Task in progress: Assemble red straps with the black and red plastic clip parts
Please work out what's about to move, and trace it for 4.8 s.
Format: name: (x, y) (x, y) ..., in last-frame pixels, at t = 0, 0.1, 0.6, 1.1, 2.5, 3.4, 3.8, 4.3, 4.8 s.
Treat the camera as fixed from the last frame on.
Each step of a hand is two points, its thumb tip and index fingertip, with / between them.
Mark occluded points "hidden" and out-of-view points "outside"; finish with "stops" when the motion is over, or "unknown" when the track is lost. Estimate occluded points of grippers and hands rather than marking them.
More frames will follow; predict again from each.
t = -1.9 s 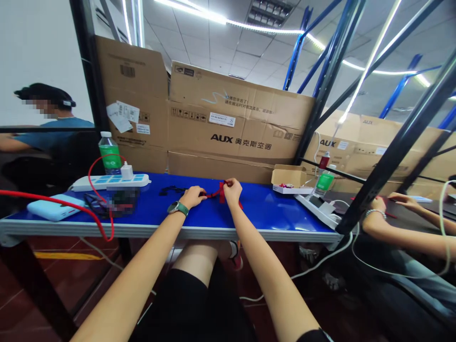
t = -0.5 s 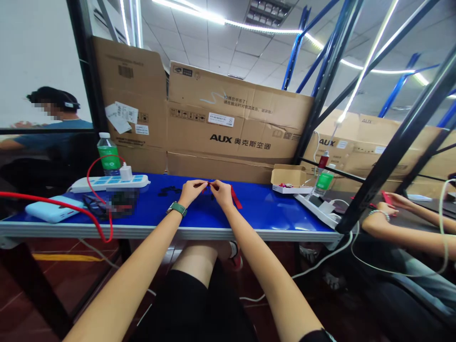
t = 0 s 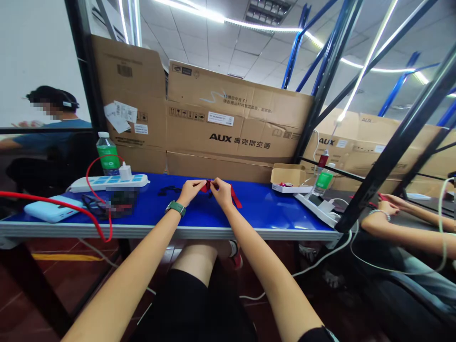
red strap: (207, 187) (206, 187) (206, 187) (206, 192) (208, 191) (217, 192) (216, 190) (217, 193) (211, 184)
right hand: (211, 184)/(210, 188) (211, 184)/(210, 188) (210, 184)/(210, 188) (209, 188)/(208, 191) (208, 184)/(209, 184) (212, 182)/(214, 178) (211, 182)/(210, 181) stops

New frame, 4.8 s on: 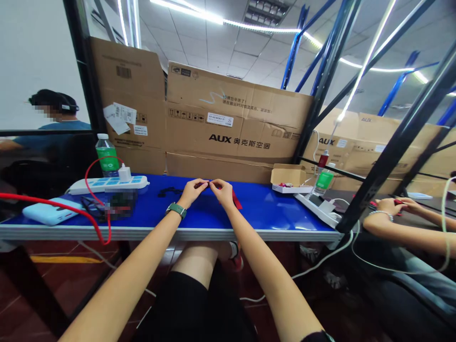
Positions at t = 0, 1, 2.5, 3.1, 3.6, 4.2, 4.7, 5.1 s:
red strap: (211, 185) (208, 191) (207, 188) (208, 187) (204, 188) (198, 191) (190, 183) (190, 183)
black plastic clip: (209, 181) (210, 187) (202, 185) (202, 181) (197, 187) (190, 184) stops
left hand: (209, 185)/(209, 184) (209, 188)/(211, 189) (203, 185)/(204, 187) (199, 183)/(200, 186) (195, 189)/(195, 187) (188, 195)/(188, 194) (191, 194)/(188, 191) (191, 194)/(193, 193)
right hand: (210, 184)/(209, 185) (211, 184)/(212, 184) (209, 185)/(206, 188) (208, 185)/(209, 188) (205, 194)/(206, 189) (201, 200)/(200, 195) (216, 196)/(217, 193) (213, 196)/(214, 193)

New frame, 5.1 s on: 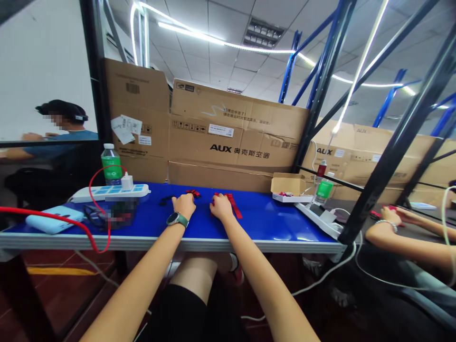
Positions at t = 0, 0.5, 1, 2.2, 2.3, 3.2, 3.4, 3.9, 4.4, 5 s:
red strap: (217, 196) (208, 198) (210, 196) (202, 208) (202, 207) (204, 204) (206, 205) (202, 206) (208, 202) (198, 201)
left hand: (191, 203)/(193, 202) (200, 202)/(203, 202) (201, 201)/(205, 200) (200, 188)/(202, 194) (199, 187)/(201, 192) (196, 193)/(191, 188) (199, 197)/(198, 199) (203, 206)/(202, 205) (208, 198)/(209, 201) (195, 192)/(197, 190)
right hand: (213, 204)/(214, 201) (219, 205)/(215, 196) (220, 194)/(213, 189) (208, 211)/(209, 208) (210, 209)/(209, 205) unknown

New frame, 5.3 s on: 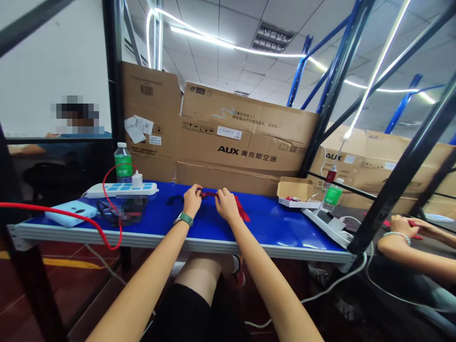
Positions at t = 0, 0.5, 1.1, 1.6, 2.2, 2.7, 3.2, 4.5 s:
red strap: (209, 194) (224, 191) (224, 189) (219, 200) (217, 201) stops
black plastic clip: (201, 192) (206, 194) (206, 194) (212, 198) (214, 198) (215, 197) (214, 198) (213, 200)
left hand: (200, 192)/(204, 189) (205, 194)/(209, 192) (205, 195)/(208, 192) (211, 198)/(214, 197) (212, 198)/(215, 196) (213, 199)/(215, 197) stops
right hand: (218, 198)/(217, 197) (227, 195)/(224, 193) (227, 192)/(224, 188) (222, 200)/(217, 200) (217, 199)/(216, 202) (218, 200)/(216, 196) (217, 199)/(218, 202) (216, 203)/(216, 199)

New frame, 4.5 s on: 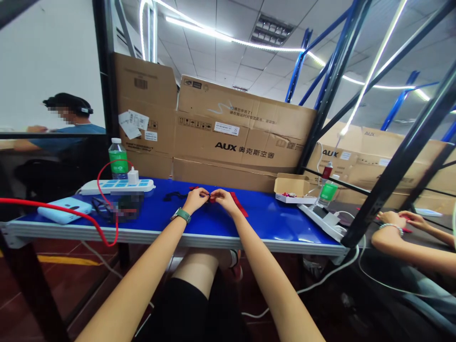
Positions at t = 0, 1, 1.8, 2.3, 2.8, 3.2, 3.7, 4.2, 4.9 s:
right hand: (213, 199)/(213, 195) (213, 198)/(216, 196) (213, 197)/(216, 195) (213, 196)/(217, 194) (212, 196)/(213, 190) (212, 195)/(211, 187) (214, 199)/(213, 187) (217, 200)/(216, 195) (229, 200)/(229, 198)

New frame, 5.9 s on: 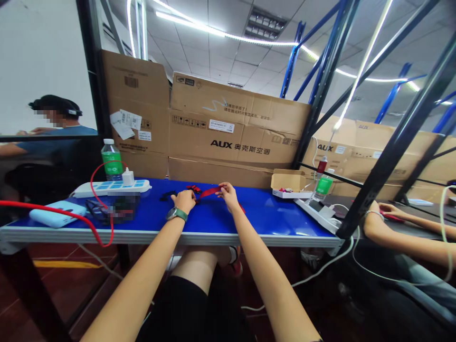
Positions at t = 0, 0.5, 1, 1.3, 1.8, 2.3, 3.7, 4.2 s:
red strap: (210, 192) (210, 194) (213, 191) (215, 196) (224, 203) (223, 208) stops
left hand: (193, 199)/(194, 199) (191, 186)/(192, 183) (198, 196)/(205, 197) (202, 199)/(210, 203) (205, 187)/(208, 186) (204, 187)/(202, 184) (209, 191)/(209, 189) (211, 193)/(209, 188)
right hand: (221, 186)/(220, 186) (226, 188)/(227, 186) (222, 188)/(226, 182) (226, 186)/(231, 182) (223, 184)/(222, 184) (213, 191)/(215, 190) (210, 194)/(211, 194) (209, 195)/(212, 187)

